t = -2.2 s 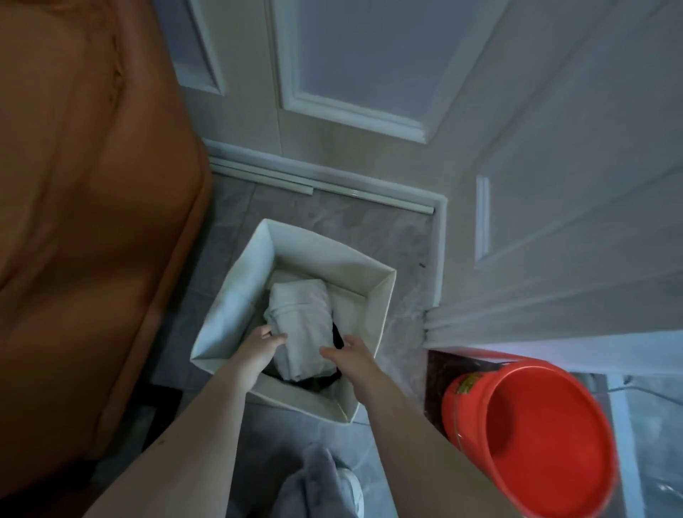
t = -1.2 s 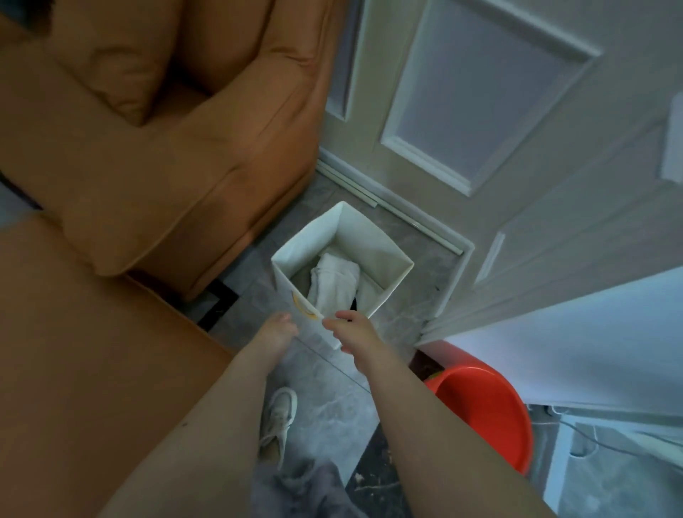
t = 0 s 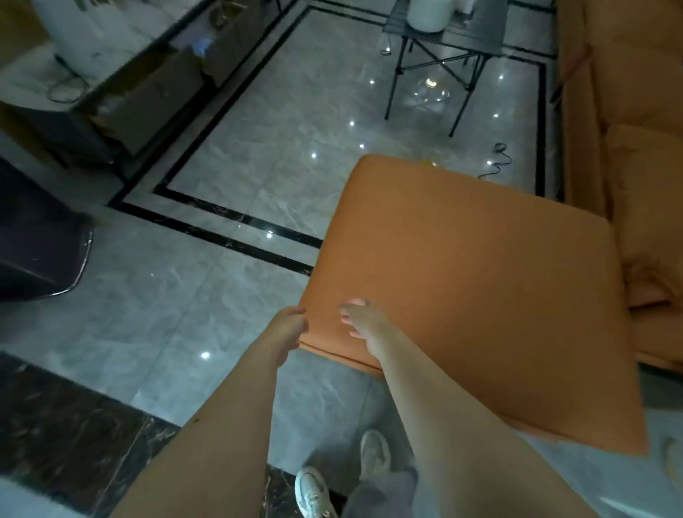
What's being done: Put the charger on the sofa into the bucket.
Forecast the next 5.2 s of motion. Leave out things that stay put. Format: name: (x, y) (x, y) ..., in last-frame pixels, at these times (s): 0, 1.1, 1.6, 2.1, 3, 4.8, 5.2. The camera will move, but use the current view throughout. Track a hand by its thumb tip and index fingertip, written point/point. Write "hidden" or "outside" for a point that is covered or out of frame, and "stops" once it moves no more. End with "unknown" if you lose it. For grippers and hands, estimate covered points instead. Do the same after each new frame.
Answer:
left hand: (304, 325)/(311, 309) (197, 134)/(205, 133) (249, 75)/(259, 78) (327, 36)/(334, 42) (468, 29)/(471, 37) outside outside
right hand: (339, 305)/(347, 302) (215, 125)/(213, 127) (267, 69)/(274, 80) (341, 34)/(343, 44) (476, 27)/(477, 36) outside outside

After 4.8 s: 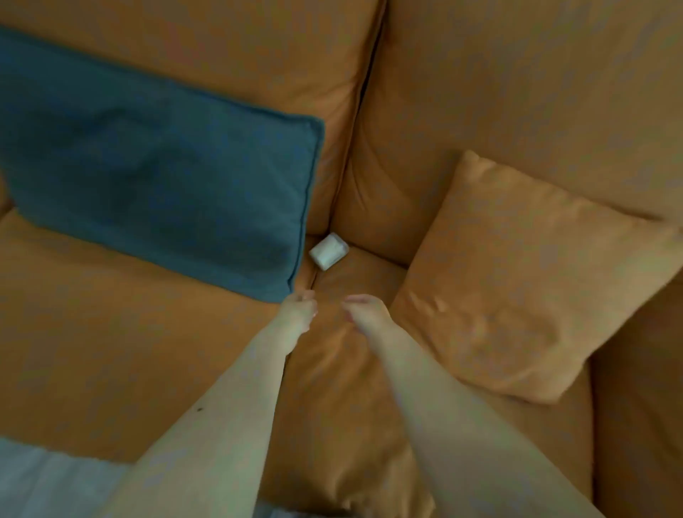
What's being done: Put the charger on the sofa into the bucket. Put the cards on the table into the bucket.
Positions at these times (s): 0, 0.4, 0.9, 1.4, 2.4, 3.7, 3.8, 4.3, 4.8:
small white wrapped charger: (329, 252) (329, 252) (342, 250) (290, 294) outside hidden hidden hidden hidden
left hand: (315, 307)/(315, 292) (334, 256)/(328, 259) (336, 253)/(327, 256) (272, 296)/(270, 295) outside unknown
right hand: (340, 304)/(341, 299) (350, 246)/(362, 239) (354, 244)/(357, 247) (299, 284)/(304, 286) outside unknown

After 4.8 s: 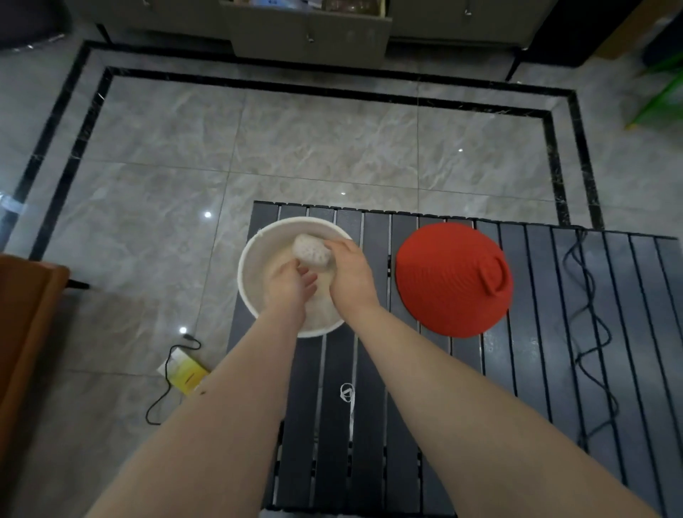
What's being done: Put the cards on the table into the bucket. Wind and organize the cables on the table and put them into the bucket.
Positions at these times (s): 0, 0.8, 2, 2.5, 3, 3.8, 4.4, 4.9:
colorful purple card box: hidden (434, 384) (319, 274) (322, 272) (328, 282) (335, 288) stops
black cable: (596, 326) (596, 326) (596, 326) (596, 326) (596, 326) (596, 326) (596, 326) (567, 378)
left hand: (297, 262)/(303, 260) (419, 373)/(419, 363) (276, 274)/(290, 269) (293, 276)/(303, 278) (301, 270)/(322, 275) (468, 352)/(488, 370) (593, 487)/(589, 489) (580, 488)/(594, 507)
right hand: (333, 263)/(319, 244) (455, 390)/(474, 379) (324, 284)/(334, 244) (316, 289)/(336, 263) (347, 295)/(339, 276) (528, 422)/(515, 385) outside/(606, 515) outside

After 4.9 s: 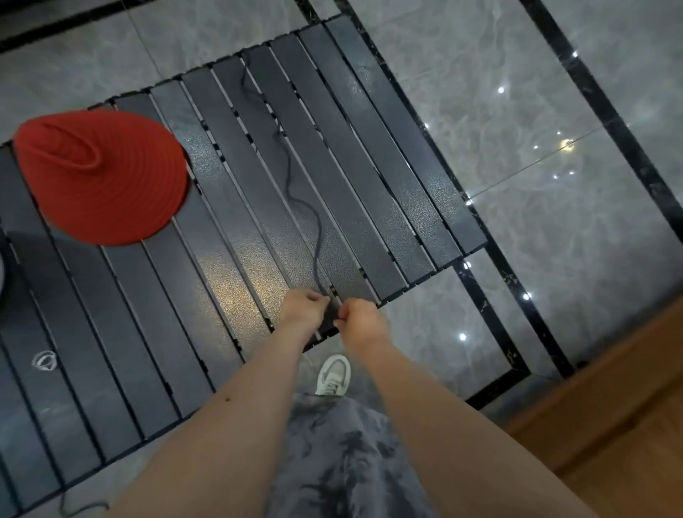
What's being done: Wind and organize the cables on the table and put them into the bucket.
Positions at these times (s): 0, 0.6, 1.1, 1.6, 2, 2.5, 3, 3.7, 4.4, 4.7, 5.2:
black cable: (306, 208) (238, 264) outside outside hidden hidden hidden hidden hidden hidden outside
left hand: (324, 297)/(329, 305) (233, 405)/(246, 392) outside unknown
right hand: (338, 319)/(341, 316) (214, 344)/(207, 363) outside unknown

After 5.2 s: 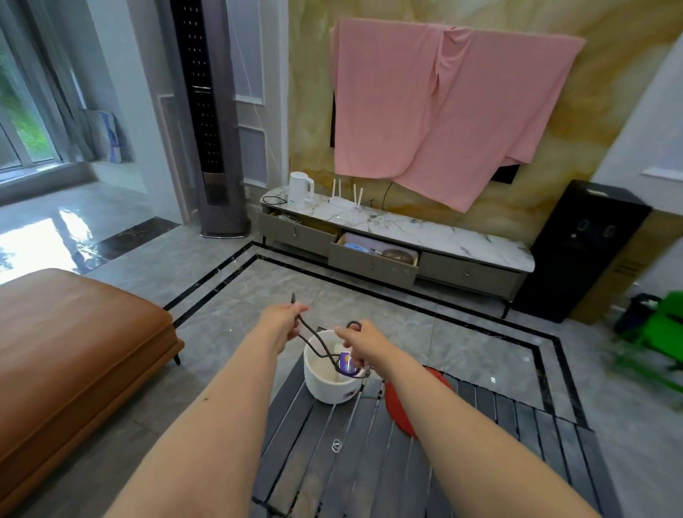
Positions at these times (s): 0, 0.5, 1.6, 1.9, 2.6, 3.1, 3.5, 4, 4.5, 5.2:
black cable: (333, 347) (369, 322) (385, 310) (392, 330) (390, 306) (422, 285) (433, 287) (448, 287) (438, 312) (425, 309)
left hand: (302, 306)/(309, 308) (331, 307)/(325, 299) (359, 355)/(351, 358) (352, 329)/(347, 330) (368, 298)/(361, 299) (392, 309)/(388, 315) (394, 301)/(395, 306) (407, 332)/(410, 334) (396, 312)/(393, 309) (415, 291)/(411, 286)
right hand: (336, 332)/(349, 338) (363, 319)/(365, 325) (405, 287)/(397, 291) (405, 302)/(402, 310) (383, 307)/(384, 310) (414, 279)/(407, 282) (422, 280)/(421, 295) (438, 279)/(432, 286) (431, 310)/(430, 317) (398, 324)/(410, 315)

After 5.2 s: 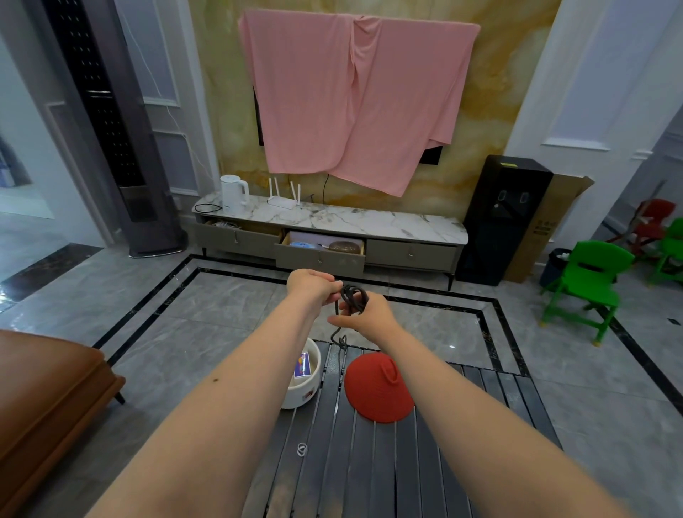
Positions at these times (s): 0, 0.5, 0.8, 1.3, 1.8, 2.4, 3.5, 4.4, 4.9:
black cable: (351, 300) (365, 289) (379, 286) (392, 307) (386, 309) (401, 294) (406, 317) (405, 303) (431, 306)
left hand: (340, 285)/(334, 281) (332, 331)/(336, 321) (346, 334)/(344, 336) (364, 305)/(355, 305) (373, 296)/(369, 296) (354, 332)/(354, 336) (378, 302)/(374, 309) (372, 340)/(373, 321) (366, 336)/(361, 335)
right hand: (328, 321)/(339, 309) (349, 291)/(354, 295) (364, 283)/(361, 294) (380, 310)/(383, 319) (367, 319)/(371, 316) (382, 294)/(380, 298) (380, 324)/(389, 321) (387, 302)/(385, 304) (411, 306)/(419, 314)

